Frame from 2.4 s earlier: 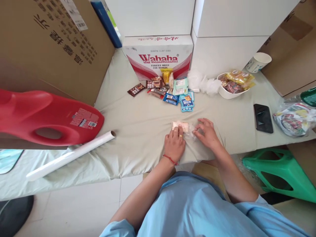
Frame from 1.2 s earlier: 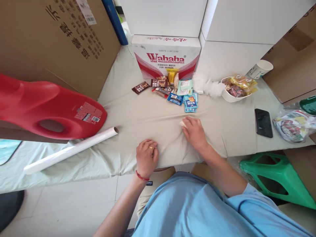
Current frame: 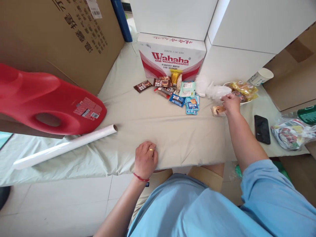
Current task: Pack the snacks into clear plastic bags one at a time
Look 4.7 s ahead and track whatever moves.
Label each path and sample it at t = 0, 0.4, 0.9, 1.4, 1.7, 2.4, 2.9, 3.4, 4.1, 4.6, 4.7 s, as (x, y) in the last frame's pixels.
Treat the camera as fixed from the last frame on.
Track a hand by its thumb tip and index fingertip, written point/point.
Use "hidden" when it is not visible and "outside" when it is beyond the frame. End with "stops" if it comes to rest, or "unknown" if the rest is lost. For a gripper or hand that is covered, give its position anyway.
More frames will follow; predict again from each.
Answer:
clear plastic wrap sheet: hidden (203, 127) (188, 146) (189, 147) (185, 149) (186, 150) (181, 150) (182, 150) (188, 145) (185, 142) (185, 143)
folded clear plastic wrap sheet: hidden (213, 118) (218, 138) (216, 136) (215, 130) (212, 113) (209, 118) stops
left hand: (153, 149)/(158, 146) (169, 147)/(169, 144) (177, 142)/(173, 146) (178, 147)/(176, 150) (180, 150)/(181, 152) (178, 152)/(179, 149) (176, 149)/(176, 140) (175, 146)/(171, 140) (176, 145)/(168, 145) (182, 142)/(175, 145) (181, 145)/(174, 148)

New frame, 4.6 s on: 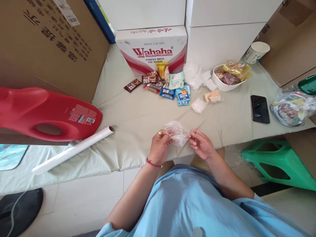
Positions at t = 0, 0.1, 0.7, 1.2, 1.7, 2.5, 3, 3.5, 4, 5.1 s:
clear plastic wrap sheet: (177, 133) (177, 134) (178, 135) (178, 140) (180, 137) (182, 137) (181, 140) (181, 140) (177, 136) (168, 135)
left hand: (173, 134)/(168, 137) (172, 136)/(166, 140) (165, 143)/(155, 139) (167, 146)/(162, 137) (164, 139)/(159, 140) (171, 141)/(163, 128) (161, 134)/(159, 143) (171, 149)/(175, 144) (150, 144)/(157, 141) (137, 125)/(142, 125)
right hand: (191, 133)/(193, 136) (195, 132)/(193, 132) (197, 125)/(197, 128) (192, 140)/(192, 124) (188, 128)/(190, 130) (193, 132)/(194, 133) (198, 128)/(199, 130) (185, 139)/(182, 125) (200, 117)/(201, 122) (192, 147)/(185, 148)

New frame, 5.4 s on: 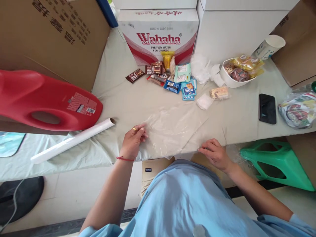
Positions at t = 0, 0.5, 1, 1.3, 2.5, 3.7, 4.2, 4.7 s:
clear plastic wrap sheet: (174, 130) (180, 128) (176, 130) (177, 125) (188, 126) (176, 127) (176, 126) (172, 128)
left hand: (147, 127)/(146, 125) (153, 132)/(146, 123) (152, 115)/(147, 118) (155, 113)/(153, 113) (176, 134)/(180, 129) unknown
right hand: (204, 150)/(198, 151) (210, 151)/(202, 152) (190, 135)/(189, 136) (173, 140)/(172, 142) (161, 148)/(156, 143) (158, 149)/(151, 146) (166, 139)/(162, 133) (196, 114)/(193, 111)

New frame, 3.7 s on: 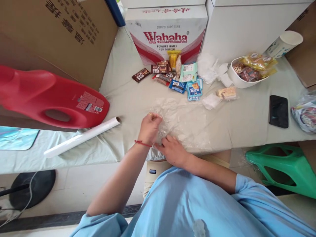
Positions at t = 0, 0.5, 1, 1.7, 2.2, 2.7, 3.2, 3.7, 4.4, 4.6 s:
clear plastic wrap sheet: (180, 128) (181, 127) (175, 128) (173, 131) stops
red and white snack packet: (162, 79) (162, 79) (162, 79) (162, 79) (161, 78) (174, 91) (175, 126) (176, 126) (173, 128) (173, 128)
dark blue snack packet: (177, 86) (177, 86) (177, 86) (176, 94) (181, 96) stops
right hand: (162, 150)/(154, 146) (170, 140)/(166, 134) (201, 115)/(198, 112) (180, 98)/(180, 94) (159, 84)/(165, 68) (172, 90)/(173, 89) (175, 121)/(180, 121) (174, 121)/(173, 119) (174, 134)/(167, 119) (174, 133)/(167, 121)

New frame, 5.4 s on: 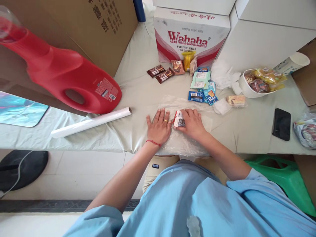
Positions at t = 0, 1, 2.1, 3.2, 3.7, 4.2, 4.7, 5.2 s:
clear plastic wrap sheet: (185, 128) (185, 128) (185, 128) (180, 118) (183, 116) (182, 117) (182, 118) (178, 119)
left hand: (170, 123)/(169, 112) (168, 123)/(167, 112) (161, 129)/(164, 119) (155, 111)/(156, 111) (166, 130)/(174, 128) (181, 128)/(187, 124) (181, 128)/(187, 124) (180, 129)/(185, 126)
right hand: (175, 126)/(180, 112) (177, 130)/(177, 116) (182, 131)/(182, 117) (202, 123)/(200, 122) (183, 123)/(179, 121) (188, 106)/(184, 101) (182, 106)/(182, 104) (183, 124)/(179, 122)

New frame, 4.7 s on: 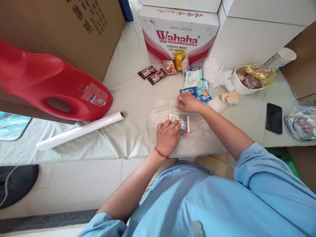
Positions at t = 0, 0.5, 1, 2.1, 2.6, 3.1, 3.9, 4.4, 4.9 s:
clear plastic wrap sheet: (177, 118) (173, 121) (175, 123) (185, 122) (184, 125) (169, 123) (186, 120) (196, 139) (244, 108)
red and white snack packet: (179, 123) (176, 122) (176, 123) (179, 122) (178, 124) (168, 123) (186, 120) (195, 139) (244, 108)
left hand: (177, 129)/(183, 125) (176, 130)/(181, 127) (149, 123)/(153, 121) (187, 130)/(185, 126) (184, 137)/(186, 125) (182, 140)/(185, 128) (170, 146)/(170, 140) (197, 141)/(191, 135) (162, 131)/(160, 128)
right hand: (176, 106)/(177, 104) (179, 124)/(174, 123) (180, 130)/(167, 128) (184, 141)/(177, 135) (198, 128)/(198, 126) (170, 121)/(170, 118) (186, 120)/(183, 119) (201, 138)/(196, 132) (252, 106)/(251, 106)

